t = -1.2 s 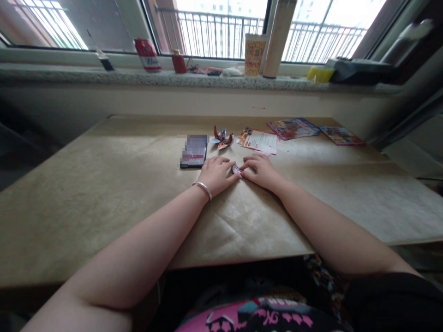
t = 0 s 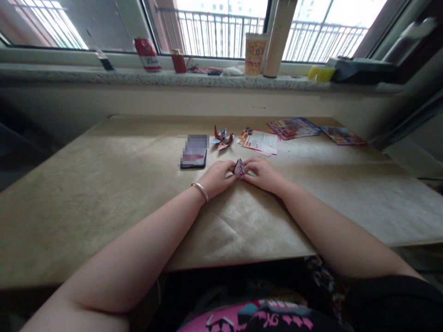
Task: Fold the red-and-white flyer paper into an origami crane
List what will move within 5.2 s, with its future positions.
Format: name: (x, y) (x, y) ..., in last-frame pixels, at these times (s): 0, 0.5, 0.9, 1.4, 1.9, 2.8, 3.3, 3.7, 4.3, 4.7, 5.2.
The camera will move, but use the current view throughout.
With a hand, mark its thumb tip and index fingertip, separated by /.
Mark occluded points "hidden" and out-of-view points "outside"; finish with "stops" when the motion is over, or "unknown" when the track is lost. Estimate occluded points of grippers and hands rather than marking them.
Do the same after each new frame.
small partly folded patterned flyer paper: (239, 169) (240, 167) (241, 167) (239, 172) (238, 172) (238, 175) (239, 174) (239, 174) (239, 175) (239, 176) (240, 178)
left hand: (237, 176)/(240, 171) (239, 173)/(237, 175) (239, 170)/(240, 171) (240, 170)/(237, 171) (239, 171)/(239, 170) (241, 168)/(240, 165) (245, 172)/(239, 170) (245, 171)/(240, 169) (244, 171)/(239, 171) (245, 173)/(238, 172) (246, 175)/(239, 174)
right hand: (241, 177)/(242, 177) (241, 174)/(244, 176) (240, 175)/(243, 177) (240, 172)/(240, 174) (240, 174)/(240, 177) (240, 173)/(241, 175) (242, 167)/(242, 166) (242, 168)/(241, 165) (243, 169)/(243, 166) (244, 171)/(245, 169) (245, 171)/(242, 170)

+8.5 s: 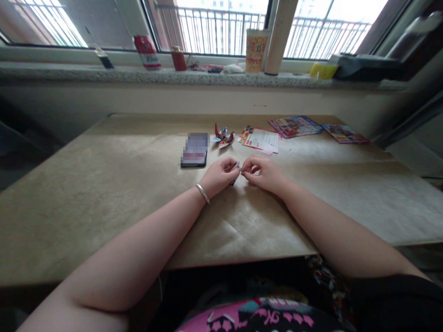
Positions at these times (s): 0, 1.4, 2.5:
small partly folded patterned flyer paper: (236, 173) (241, 170) (241, 165)

